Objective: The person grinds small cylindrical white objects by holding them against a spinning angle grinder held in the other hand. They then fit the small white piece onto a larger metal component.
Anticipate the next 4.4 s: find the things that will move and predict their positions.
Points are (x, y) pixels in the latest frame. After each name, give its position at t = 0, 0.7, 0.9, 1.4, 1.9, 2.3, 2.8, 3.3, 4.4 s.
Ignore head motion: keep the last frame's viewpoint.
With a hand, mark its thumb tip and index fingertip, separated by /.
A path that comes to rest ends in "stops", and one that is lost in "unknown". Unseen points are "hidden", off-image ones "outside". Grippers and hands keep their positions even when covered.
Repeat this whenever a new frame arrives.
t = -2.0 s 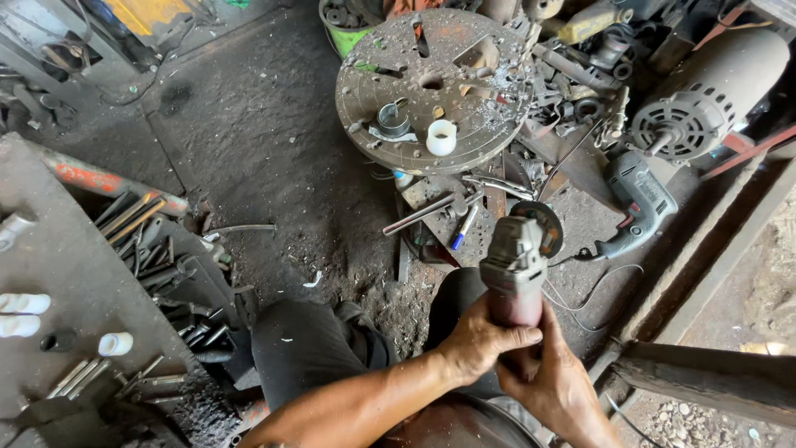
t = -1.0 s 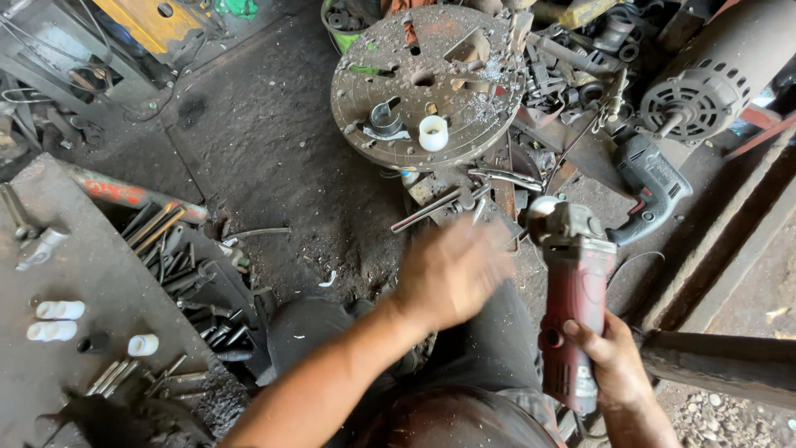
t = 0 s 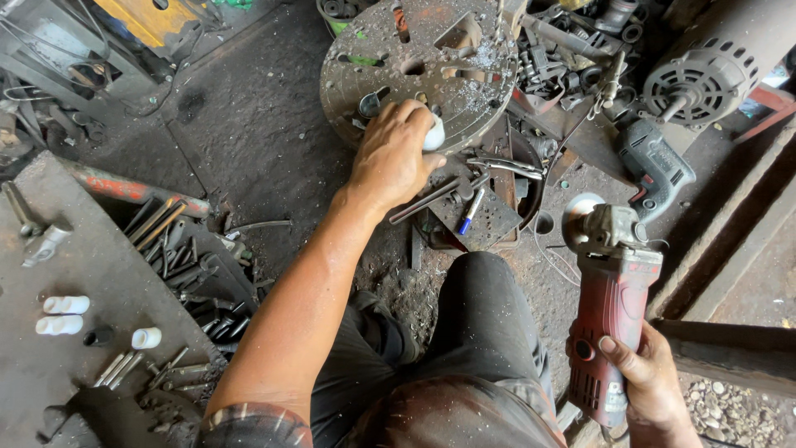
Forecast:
red angle grinder: (611, 307) (615, 314) (597, 309) (531, 314) (496, 315) (499, 309) (498, 310) (503, 307) (495, 309)
small white plastic bushing: (432, 133) (394, 185) (386, 200) (386, 230) (392, 238) (402, 243) stops
left hand: (442, 164)/(430, 129) (391, 188)/(402, 166) (382, 201)/(396, 183) (382, 235)/(382, 230) (386, 241)/(384, 240) (392, 242)/(393, 240) (397, 245)/(395, 246) stops
right hand: (603, 340)/(601, 322) (611, 358)/(595, 331) (590, 359)/(569, 307) (530, 372)/(528, 332) (497, 371)/(496, 322) (490, 383)/(495, 333) (491, 376)/(500, 329) (491, 379)/(497, 333) (487, 379)/(493, 331)

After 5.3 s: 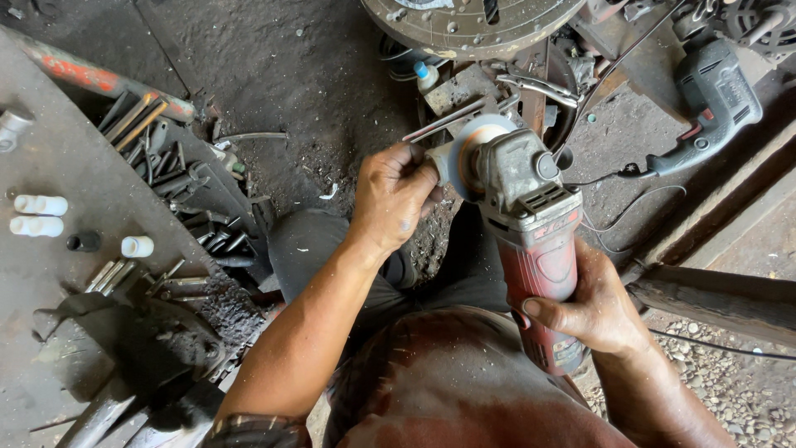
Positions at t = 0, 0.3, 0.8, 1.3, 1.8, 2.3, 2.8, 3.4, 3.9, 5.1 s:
red angle grinder: (536, 245) (542, 242) (551, 232) (546, 232) (536, 244) (537, 247) (543, 242) (548, 241) (554, 238) (546, 246)
small white plastic bushing: (440, 163) (447, 170) (452, 175) (446, 171) (437, 162) (439, 159) (440, 161) (437, 157) (440, 164) (445, 163)
left hand: (441, 167)/(445, 171) (443, 169)/(446, 173) (446, 172)/(447, 174) (440, 170)/(443, 169) (426, 161)/(430, 163) (424, 160)/(428, 160) (425, 160)/(428, 158) (432, 159)/(432, 157) (436, 168)/(436, 172) (444, 164)/(439, 175)
right hand: (518, 323)/(526, 273) (520, 318)/(530, 270) (524, 302)/(538, 259) (520, 305)/(532, 261) (518, 316)/(523, 272) (524, 317)/(525, 274) (526, 310)/(528, 267) (532, 303)/(534, 264) (549, 295)/(548, 258) (541, 306)/(540, 265)

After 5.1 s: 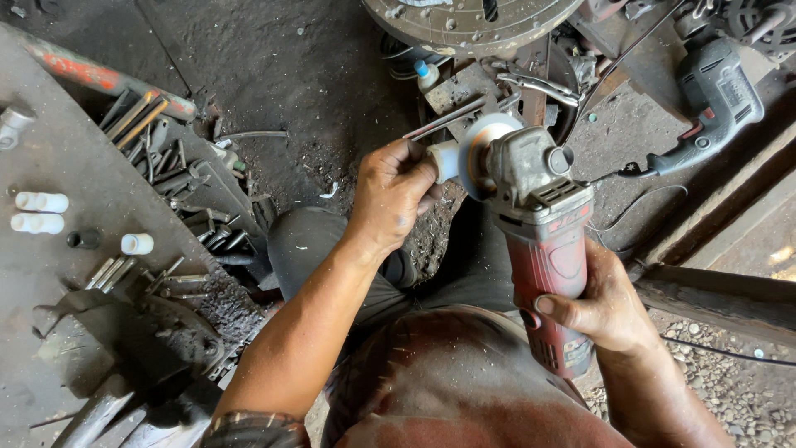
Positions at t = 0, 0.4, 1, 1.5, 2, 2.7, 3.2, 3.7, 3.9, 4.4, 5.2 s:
left hand: (443, 161)/(437, 172) (439, 164)/(437, 173) (447, 167)/(444, 173) (435, 158)/(438, 156) (438, 161)/(440, 160) (426, 161)/(429, 158) (427, 161)/(431, 161) (439, 164)/(444, 163) (439, 164)/(445, 164) (436, 160)/(434, 172) (441, 165)/(443, 165)
right hand: (538, 304)/(539, 263) (545, 298)/(546, 260) (541, 303)/(541, 260) (539, 307)/(540, 267) (539, 300)/(543, 263) (524, 313)/(532, 270) (530, 310)/(537, 268) (522, 323)/(529, 274) (519, 317)/(528, 271) (547, 307)/(549, 266) (546, 303)/(548, 266)

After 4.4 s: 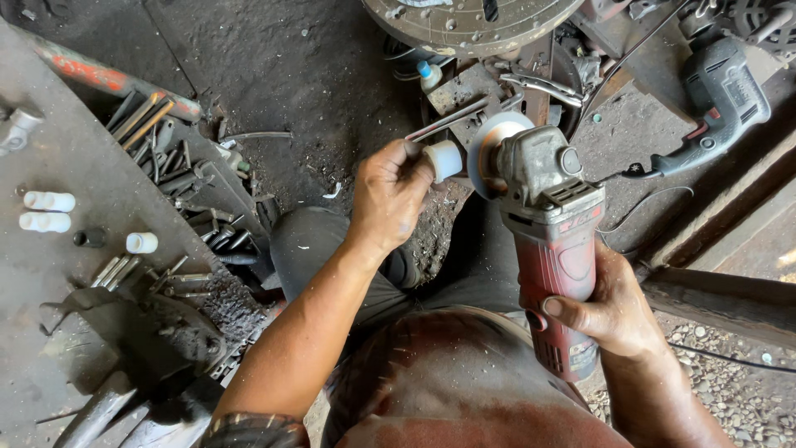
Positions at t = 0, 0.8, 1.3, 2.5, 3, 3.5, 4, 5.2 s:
small white plastic bushing: (443, 161) (450, 168) (452, 174) (443, 167) (442, 164) (445, 167) (451, 177) (437, 165)
right hand: (546, 307)/(549, 265) (544, 302)/(548, 266) (545, 295)/(547, 266) (544, 295)/(545, 259) (537, 307)/(533, 259) (539, 305)/(543, 265) (537, 306)/(541, 263) (537, 310)/(540, 270)

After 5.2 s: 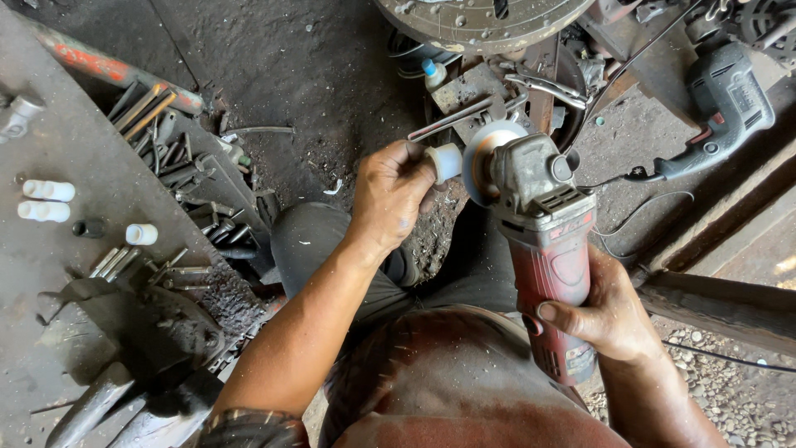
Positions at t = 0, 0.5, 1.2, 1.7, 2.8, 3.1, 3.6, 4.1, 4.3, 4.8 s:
red angle grinder: (547, 249) (546, 246) (558, 242) (554, 237) (543, 247) (551, 234) (551, 240) (542, 244) (541, 242) (554, 234)
small white plastic bushing: (444, 162) (450, 168) (450, 165) (453, 170) (445, 162) (454, 175) (438, 156) (444, 166) stops
left hand: (439, 163)/(437, 172) (453, 165)/(452, 169) (443, 163)/(444, 168) (446, 171)/(449, 166) (443, 156)/(445, 155) (436, 170)/(449, 160) (431, 154)/(435, 155) (432, 164)/(436, 163) (431, 163)/(438, 165) (430, 161)/(434, 158)

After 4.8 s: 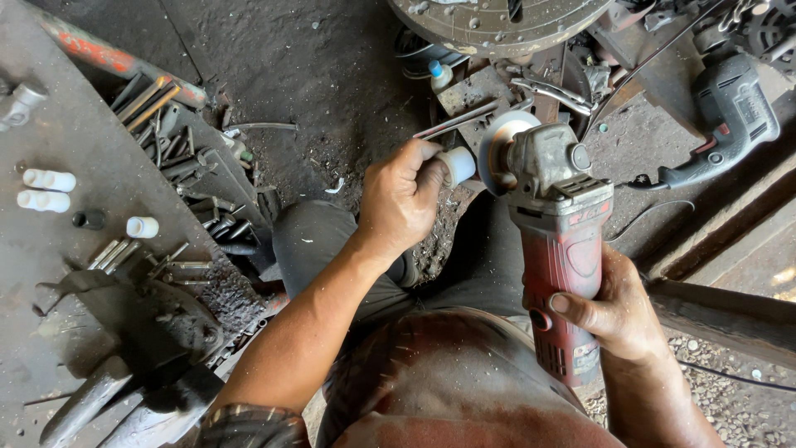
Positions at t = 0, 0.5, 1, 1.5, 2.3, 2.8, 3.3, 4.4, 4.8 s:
red angle grinder: (561, 239) (554, 239) (546, 246) (560, 239) (545, 243) (554, 236) (542, 244) stops
small white plastic bushing: (458, 165) (459, 171) (452, 166) (440, 158) (449, 168) stops
left hand: (439, 162)/(442, 159) (444, 166)/(449, 162) (442, 162)/(441, 171) (435, 158)/(441, 162) (446, 166)/(446, 176) (442, 166)/(447, 167) (444, 168)/(444, 173) (440, 169)/(439, 174) (438, 165)/(442, 166)
right hand: (553, 301)/(554, 269) (546, 300)/(548, 269) (542, 305)/(542, 265) (553, 297)/(554, 268) (538, 303)/(539, 267) (542, 297)/(546, 263) (536, 304)/(537, 266) (535, 298)/(540, 266) (540, 301)/(542, 266)

